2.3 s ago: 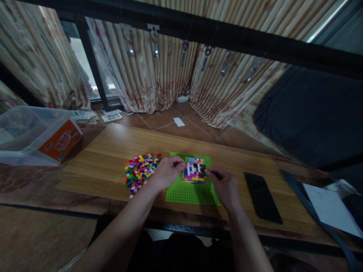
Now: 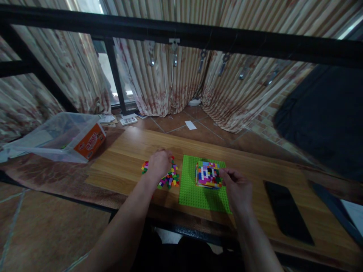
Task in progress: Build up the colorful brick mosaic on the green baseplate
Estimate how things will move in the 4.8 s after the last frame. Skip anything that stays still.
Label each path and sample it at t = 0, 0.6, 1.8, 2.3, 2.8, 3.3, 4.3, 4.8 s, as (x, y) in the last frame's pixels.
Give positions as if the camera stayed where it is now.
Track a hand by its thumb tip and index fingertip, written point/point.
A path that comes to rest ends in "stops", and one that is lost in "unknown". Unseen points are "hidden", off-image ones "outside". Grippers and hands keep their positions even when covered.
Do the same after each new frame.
red brick: hidden hidden hidden (217, 172) (224, 176) (217, 177) stops
left hand: (169, 158)/(171, 157) (173, 158)/(173, 160) (181, 160)/(179, 163) (223, 172)/(217, 170) (208, 166)/(207, 169) (200, 168)/(201, 170) (199, 169)/(201, 171) (191, 166)/(195, 168)
right hand: (220, 170)/(220, 172) (225, 169)/(225, 172) (227, 168)/(225, 172) (217, 177)/(216, 169) (223, 179)/(220, 176) (218, 179)/(213, 175) (217, 176)/(215, 177) (218, 176)/(215, 177)

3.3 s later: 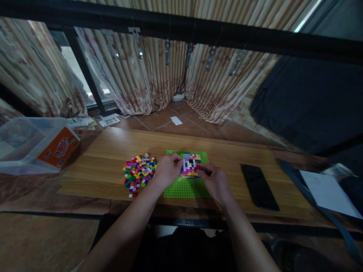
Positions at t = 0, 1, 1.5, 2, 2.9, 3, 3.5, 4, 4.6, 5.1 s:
purple brick: hidden hidden hidden hidden (184, 165) (186, 165) (195, 163) (209, 159) (205, 164) (202, 165)
left hand: (181, 161)/(183, 162) (181, 162)/(183, 164) (173, 161)/(177, 162) (159, 166)/(161, 167) (184, 166)/(187, 160) (187, 166)/(189, 161) (198, 164)/(194, 165) (188, 158)/(186, 161) (186, 159)/(184, 161) (185, 160)/(184, 161)
right hand: (198, 169)/(195, 166) (198, 166)/(196, 168) (199, 166)/(197, 168) (200, 165)/(198, 166) (186, 169)/(182, 163) (187, 169)/(184, 164) (195, 165)/(194, 163) (210, 160)/(212, 160) (204, 163)/(204, 164) (202, 163)/(201, 163)

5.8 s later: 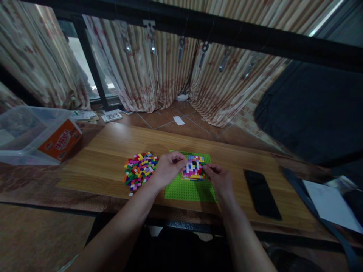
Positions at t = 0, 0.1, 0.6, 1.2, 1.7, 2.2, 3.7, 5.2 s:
orange-yellow brick: hidden hidden hidden (198, 167) (214, 162) (212, 167) (202, 167) hidden
left hand: (188, 162)/(187, 163) (188, 162)/(187, 163) (193, 166)/(192, 166) (202, 168)/(200, 171) (194, 162)/(192, 166) (193, 161)/(188, 169) (189, 162)/(187, 169) (192, 162)/(192, 162)
right hand: (203, 165)/(204, 167) (202, 165)/(204, 167) (210, 161)/(209, 165) (200, 169)/(197, 166) (215, 164)/(213, 160) (209, 167)/(211, 167) (202, 165)/(203, 168) (211, 168)/(208, 167)

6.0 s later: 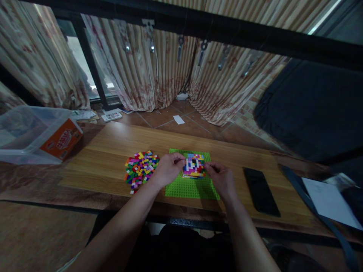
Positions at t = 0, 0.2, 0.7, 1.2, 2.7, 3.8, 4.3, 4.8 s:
left hand: (184, 163)/(186, 163) (184, 163)/(186, 163) (183, 162)/(185, 162) (150, 139)/(149, 141) (186, 164)/(184, 167) (184, 164)/(184, 166) stops
right hand: (205, 164)/(203, 166) (203, 164)/(204, 165) (202, 164)/(204, 166) (192, 169)/(190, 170) (184, 166)/(184, 163) (204, 169)/(203, 171) (204, 168)/(204, 170) (203, 166)/(204, 169)

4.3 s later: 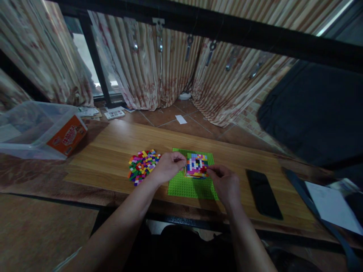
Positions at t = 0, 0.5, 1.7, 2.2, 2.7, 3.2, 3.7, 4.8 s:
small pale brick: hidden hidden (201, 164) (213, 169) (208, 167) hidden hidden hidden
left hand: (187, 163)/(187, 165) (187, 163)/(187, 165) (203, 168)/(202, 164) (192, 164)/(193, 163) (191, 164)/(193, 164) (190, 164)/(191, 163) (158, 149)/(161, 149) (152, 154)/(156, 151)
right hand: (208, 168)/(207, 170) (206, 166)/(207, 169) (204, 167)/(198, 168) (214, 169)/(210, 171) (208, 167)/(207, 168) (206, 168)/(208, 168) (218, 162)/(217, 166) (212, 163)/(212, 164)

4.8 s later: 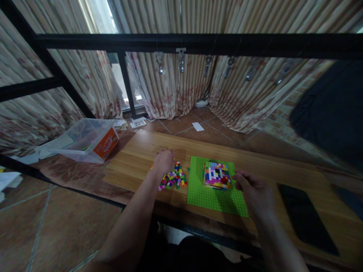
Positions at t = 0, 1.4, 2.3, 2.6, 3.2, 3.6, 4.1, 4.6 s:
yellow brick: hidden hidden hidden hidden hidden (219, 176) (234, 176) (226, 182)
left hand: (172, 160)/(175, 158) (212, 167)/(209, 164) (207, 167)/(206, 165) (207, 168)/(207, 166) (214, 174)/(214, 171) (224, 182)/(223, 170) (217, 177)/(217, 170) (211, 173)/(212, 169)
right hand: (234, 173)/(234, 174) (236, 175)/(234, 172) (222, 181)/(222, 180) (221, 181)/(223, 179) (227, 177)/(229, 175) (221, 178)/(214, 172) (231, 179)/(231, 176) (226, 182)/(224, 180)

